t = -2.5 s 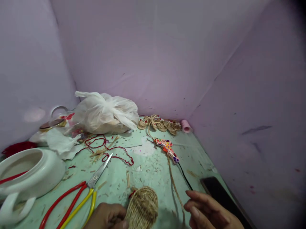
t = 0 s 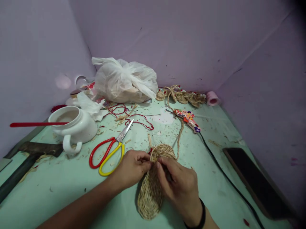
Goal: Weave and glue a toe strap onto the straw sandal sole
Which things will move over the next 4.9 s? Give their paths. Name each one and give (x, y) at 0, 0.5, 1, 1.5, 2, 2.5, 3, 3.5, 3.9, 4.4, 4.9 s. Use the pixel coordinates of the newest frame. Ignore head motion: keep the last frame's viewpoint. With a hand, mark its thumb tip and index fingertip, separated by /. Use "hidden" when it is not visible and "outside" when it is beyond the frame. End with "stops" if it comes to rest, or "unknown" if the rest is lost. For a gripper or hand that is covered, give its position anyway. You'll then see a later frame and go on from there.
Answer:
woven straw sandal sole: (152, 183) (151, 185) (152, 187) (155, 186) (156, 187) (156, 188) (156, 185) (160, 183) (162, 172) (156, 165) (155, 166)
left hand: (153, 164)/(155, 167) (147, 164)/(148, 162) (146, 168)/(147, 162) (146, 165)/(149, 163) (149, 165)/(150, 163) (148, 165)/(150, 167) (142, 164)/(144, 166) (143, 165)/(145, 160) (143, 153)/(142, 149) (147, 148)/(144, 152) (145, 151)/(145, 149)
right hand: (159, 167)/(156, 163) (155, 165)/(151, 161) (153, 166)/(148, 164) (155, 167)/(149, 164) (156, 165)/(150, 164) (157, 167)/(149, 165) (158, 167)/(156, 160) (163, 170)/(169, 168) (163, 163)/(170, 161) (160, 157)/(165, 156) (161, 157)/(164, 156)

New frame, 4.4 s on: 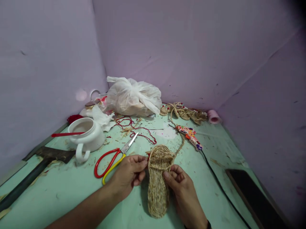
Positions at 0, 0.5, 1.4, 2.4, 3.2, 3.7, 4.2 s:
long twisted straw rope: (182, 144) (180, 145) (175, 146) (175, 142) stops
left hand: (152, 162)/(147, 166) (149, 164)/(149, 162) (156, 165)/(152, 166) (154, 164)/(148, 157) (114, 163)/(116, 148) unknown
right hand: (163, 172)/(167, 171) (163, 172)/(167, 171) (174, 165)/(169, 169) (176, 160)/(171, 160) (180, 162)/(174, 160) (191, 176)/(186, 172) (185, 172)/(181, 173)

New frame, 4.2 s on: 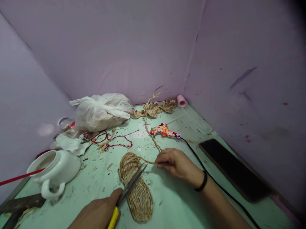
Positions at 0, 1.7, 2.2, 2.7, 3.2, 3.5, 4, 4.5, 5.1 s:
woven straw sandal sole: (137, 188) (137, 188) (137, 188) (139, 171) (136, 169) (134, 167) (128, 174) stops
red and yellow scissors: hidden (95, 184) (94, 177) stops
long twisted straw rope: (154, 140) (142, 112) (128, 121) stops
right hand: (157, 165)/(154, 168) (139, 98)/(138, 94) (142, 170)/(141, 170) (140, 165)/(144, 163) (142, 164)/(144, 158) (137, 184)/(130, 167) (146, 171)/(138, 171) (141, 176)/(130, 170) (137, 176)/(129, 175)

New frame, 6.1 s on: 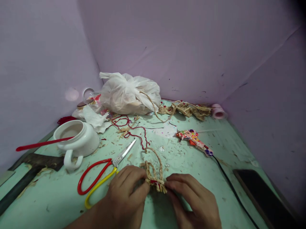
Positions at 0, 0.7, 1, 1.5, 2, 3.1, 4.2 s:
woven straw sandal sole: (157, 183) (155, 180) (154, 180) (158, 186) (163, 176) stops
left hand: (140, 188)/(149, 189) (141, 186)/(152, 188) (141, 186)/(152, 186) (139, 194)/(151, 193) (143, 176)/(140, 189) (144, 185)/(146, 196) (146, 175)/(145, 183)
right hand: (171, 190)/(164, 186) (166, 190)/(158, 185) (162, 189)/(157, 185) (169, 197)/(163, 195) (176, 192)/(169, 189) (172, 192)/(163, 189) (166, 194)/(157, 191)

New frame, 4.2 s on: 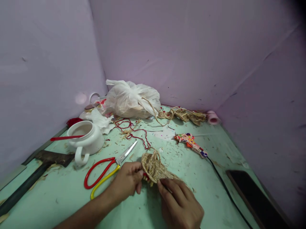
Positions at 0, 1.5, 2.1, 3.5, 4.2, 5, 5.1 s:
woven straw sandal sole: (162, 173) (163, 204) (164, 203) (160, 202) (162, 203) (163, 207) (162, 208)
left hand: (148, 171)/(146, 178) (151, 171)/(140, 182) (150, 172)/(138, 181) (152, 169)/(145, 181) (153, 173)/(146, 185) (147, 184)/(157, 185) (147, 183)/(156, 188)
right hand: (165, 187)/(157, 185) (183, 163)/(169, 156) (181, 205)/(181, 203) (170, 182)/(163, 178) (176, 183)/(170, 177) (169, 176)/(159, 166) (169, 178)/(159, 167)

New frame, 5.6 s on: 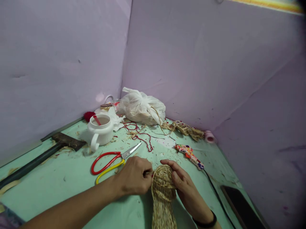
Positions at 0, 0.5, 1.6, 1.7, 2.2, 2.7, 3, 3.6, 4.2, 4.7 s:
woven straw sandal sole: (163, 198) (163, 199) (162, 207) (162, 207) (164, 208) (165, 207) (163, 205) (159, 205) (160, 199) (160, 201)
left hand: (147, 176)/(147, 182) (151, 171)/(157, 168) (155, 170)/(152, 173) (156, 170)/(152, 173) (156, 172)/(152, 175) (158, 173)/(153, 175) (159, 173)/(153, 176) (155, 172)/(150, 173) (155, 173)/(152, 174) (153, 169)/(155, 171)
right hand: (171, 171)/(162, 163) (172, 170)/(162, 163) (171, 199)/(169, 192) (171, 196)/(170, 194) (170, 188)/(175, 191) (167, 187)/(173, 189) (170, 192)/(178, 192) (178, 215)/(180, 220) (172, 191)/(169, 180) (169, 189)/(167, 184)

